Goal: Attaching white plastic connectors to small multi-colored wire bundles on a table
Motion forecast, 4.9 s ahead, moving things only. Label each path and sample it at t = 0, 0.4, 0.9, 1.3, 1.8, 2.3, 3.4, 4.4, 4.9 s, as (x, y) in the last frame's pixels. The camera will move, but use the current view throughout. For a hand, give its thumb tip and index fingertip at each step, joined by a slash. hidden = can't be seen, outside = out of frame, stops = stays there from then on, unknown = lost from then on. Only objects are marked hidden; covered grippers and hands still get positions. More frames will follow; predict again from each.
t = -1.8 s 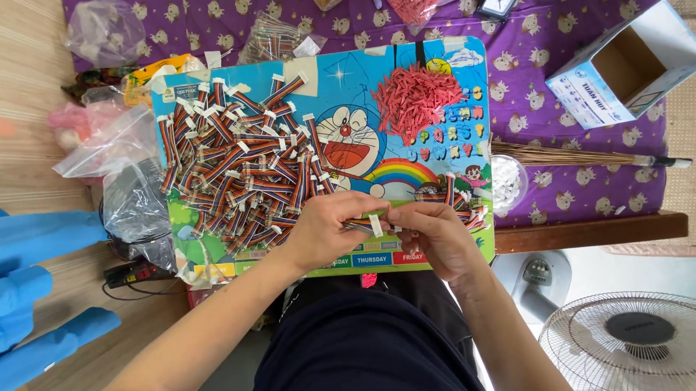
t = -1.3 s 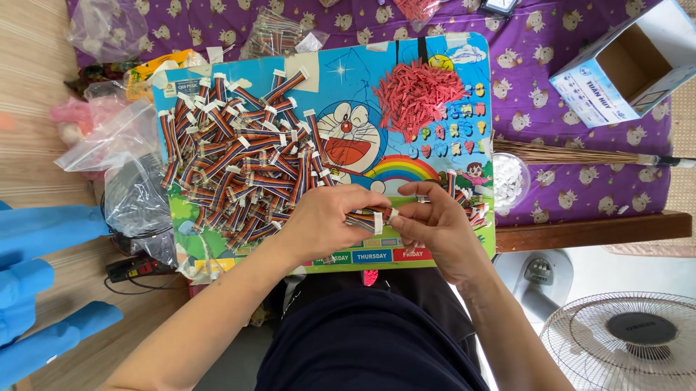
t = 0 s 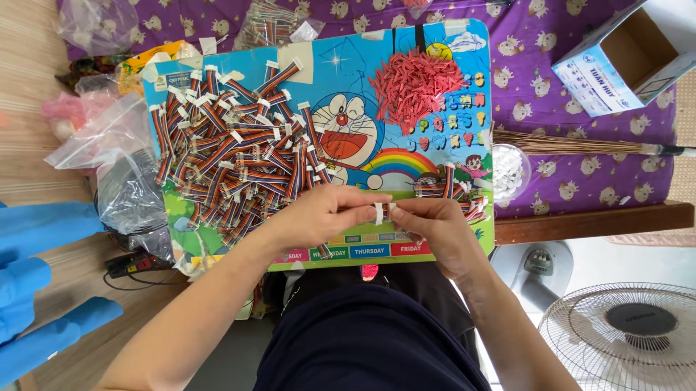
multi-colored wire bundle with wide white connector: (372, 213) (401, 204) (307, 157) (371, 111) (393, 116) (398, 145) (379, 189) (414, 179) (331, 186)
multi-colored wire bundle: (396, 215) (417, 209) (407, 165) (429, 150) stops
multi-colored wire bundle: hidden hidden hidden hidden hidden (406, 169) (402, 192) (422, 193) (406, 175)
left hand: (377, 208)/(389, 194) (405, 205)/(411, 191) (314, 163)/(309, 156) (372, 124)/(367, 114) (388, 128)/(388, 117) (390, 153)/(401, 142) (384, 193)/(397, 175) (427, 177)/(428, 165) (321, 194)/(329, 177)
right hand: (393, 212)/(387, 204) (410, 205)/(403, 198) (413, 163)/(411, 158) (335, 175)/(338, 168) (338, 178)/(344, 180) (401, 147)/(395, 153) (396, 187)/(390, 187) (433, 178)/(428, 176) (401, 176)/(393, 167)

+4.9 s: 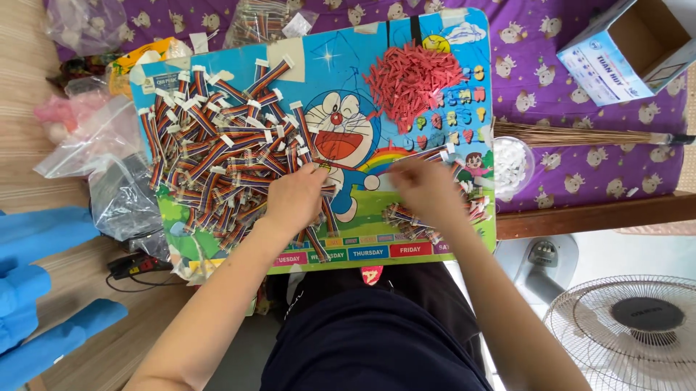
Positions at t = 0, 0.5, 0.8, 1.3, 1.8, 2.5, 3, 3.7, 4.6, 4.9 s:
multi-colored wire bundle with wide white connector: (325, 189) (393, 135) (394, 139) (368, 186) (358, 198) (401, 187) (379, 119) (362, 102) (354, 100) (363, 105)
multi-colored wire bundle: (400, 179) (424, 162) (424, 162) (424, 162) (424, 162) (424, 162) hidden hidden hidden hidden
multi-colored wire bundle: hidden (352, 221) (380, 184) (384, 198) (391, 196) (409, 200) (420, 167) (417, 164) hidden hidden
multi-colored wire bundle: hidden hidden hidden hidden hidden hidden hidden (334, 199) (357, 165) (360, 153)
left hand: (315, 198)/(323, 180) (399, 151)/(387, 140) (395, 156)/(387, 144) (374, 197)/(382, 177) (386, 198)/(394, 182) (409, 193)/(416, 172) (371, 126)/(368, 121) (363, 115)/(366, 105) (368, 118)/(361, 118) (374, 119)/(372, 117)
right hand: (395, 179)/(387, 169) (364, 199)/(367, 188) (392, 179)/(392, 174) (385, 194)/(382, 179) (392, 192)/(383, 191) (415, 191)/(409, 183) (449, 161)/(453, 172) (342, 190)/(340, 184) (379, 141)/(374, 143) (377, 128)/(375, 128)

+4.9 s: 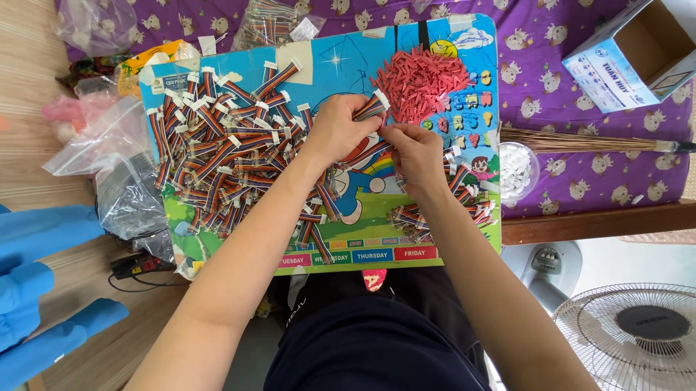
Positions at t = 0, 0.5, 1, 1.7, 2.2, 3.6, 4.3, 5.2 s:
multi-colored wire bundle with wide white connector: (371, 108) (373, 122) (364, 145) (373, 178) (377, 193) (356, 122) (377, 150) (367, 194)
multi-colored wire bundle: (367, 155) (379, 162) (375, 182) (396, 181) (395, 200) hidden hidden hidden
left hand: (381, 121)/(379, 119) (388, 135)/(387, 124) (389, 158)/(394, 133) (385, 183)/(395, 159) (383, 194)/(392, 174) (371, 129)/(364, 129) (385, 160)/(391, 147) (376, 193)/(384, 179)
right hand: (384, 130)/(382, 130) (391, 135)/(386, 136) (400, 148)/(392, 144) (395, 170)/(386, 168) (390, 193)/(384, 186) (400, 161)/(402, 156) (388, 160)/(386, 157) (392, 191)/(386, 184)

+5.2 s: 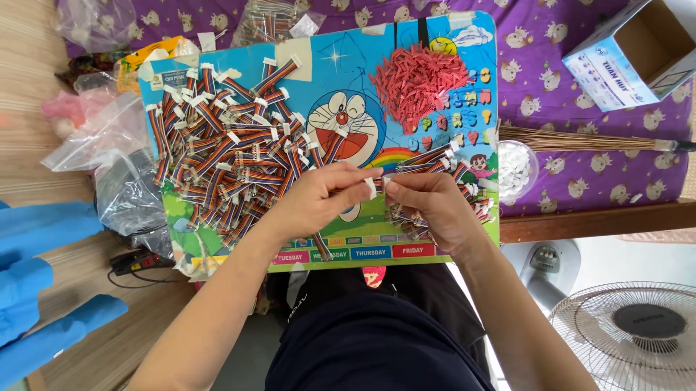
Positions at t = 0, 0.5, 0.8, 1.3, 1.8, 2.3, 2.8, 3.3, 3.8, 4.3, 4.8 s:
multi-colored wire bundle with wide white connector: (362, 189) (363, 193) (339, 202) (331, 181) (385, 108) (377, 171) (364, 186) (361, 194) (373, 195) (316, 155) (355, 162)
multi-colored wire bundle: (387, 190) (387, 198) (426, 181) hidden hidden hidden hidden hidden hidden hidden hidden
multi-colored wire bundle: hidden hidden hidden (364, 188) (392, 187) (392, 189) (389, 189) (389, 197) (389, 202) (423, 181) hidden
multi-colored wire bundle: (334, 149) (334, 149) (334, 149) (334, 149) (334, 149) (334, 149) (334, 149) (334, 149) (334, 149) (334, 149) (373, 157)
left hand: (371, 188)/(379, 175) (374, 195)/(374, 176) (323, 201)/(338, 192) (356, 199)/(360, 183) (381, 121)/(373, 113) (375, 179)/(386, 165) (373, 195)/(388, 171) (369, 196)/(392, 176) (378, 191)/(391, 172) (323, 167)/(320, 152) (353, 168)/(368, 157)
right hand: (388, 187)/(382, 180) (379, 191)/(375, 192) (453, 177)/(456, 183) (393, 172)/(380, 169) (402, 182)/(397, 178) (397, 163)/(388, 172) (393, 182)/(383, 175) (390, 187)/(379, 187) (389, 195)/(383, 187) (449, 171)/(447, 171) (377, 166)/(376, 154)

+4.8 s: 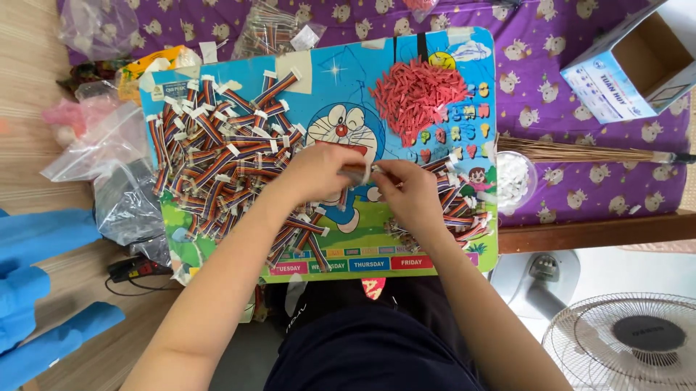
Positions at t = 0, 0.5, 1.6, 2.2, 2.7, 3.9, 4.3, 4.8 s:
multi-colored wire bundle with wide white connector: (356, 174) (391, 140) (363, 200) (372, 205) (343, 178) (388, 108) (371, 128) (402, 178)
multi-colored wire bundle: (373, 172) (389, 163) (387, 206) (388, 214) (422, 189) hidden hidden hidden
multi-colored wire bundle: hidden hidden hidden hidden hidden (374, 197) (370, 201) (390, 213)
left hand: (354, 180)/(368, 168) (390, 152)/(385, 136) (367, 202)/(382, 187) (378, 206)/(389, 188) (358, 188)/(336, 182) (382, 116)/(387, 110) (365, 136)/(364, 129) (406, 180)/(418, 165)
right hand: (377, 178)/(376, 166) (405, 162)/(402, 160) (386, 197)/(380, 194) (381, 202)/(376, 188) (445, 179)/(453, 187) (403, 181)/(392, 176) (390, 179)/(386, 180) (412, 172)/(400, 180)

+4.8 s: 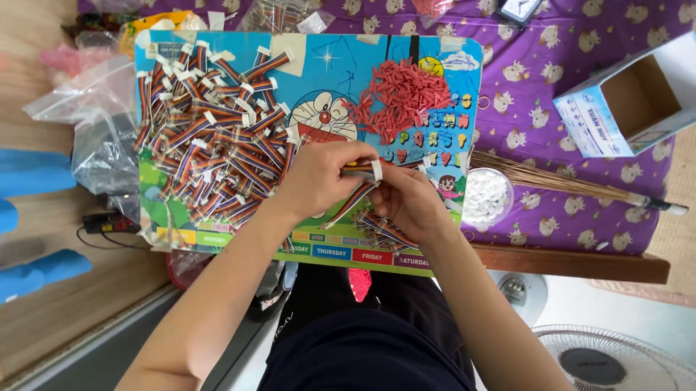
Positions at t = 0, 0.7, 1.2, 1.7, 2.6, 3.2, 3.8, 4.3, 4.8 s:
multi-colored wire bundle with wide white connector: (362, 171) (334, 190) (317, 198) (333, 210) (270, 153) (364, 132) (327, 171) (317, 191) (309, 202)
multi-colored wire bundle: (350, 204) (360, 199) (346, 208) (345, 220) hidden hidden hidden hidden hidden
multi-colored wire bundle: hidden hidden hidden hidden (313, 166) (342, 188) (321, 203) (344, 202) (340, 208)
left hand: (366, 173)/(379, 160) (339, 196)/(352, 177) (329, 207)/(342, 186) (336, 212)/(352, 199) (303, 164)/(292, 165) (354, 143)/(354, 128) (337, 177)/(358, 162) (324, 205)/(342, 185) (327, 208)/(340, 192)
right hand: (377, 168)/(366, 175) (360, 189)/(368, 167) (344, 195)/(340, 191) (346, 215)/(346, 204) (336, 182)/(330, 176) (366, 186)/(364, 181) (359, 179)/(345, 184) (347, 196)/(343, 190) (341, 200)/(335, 197)

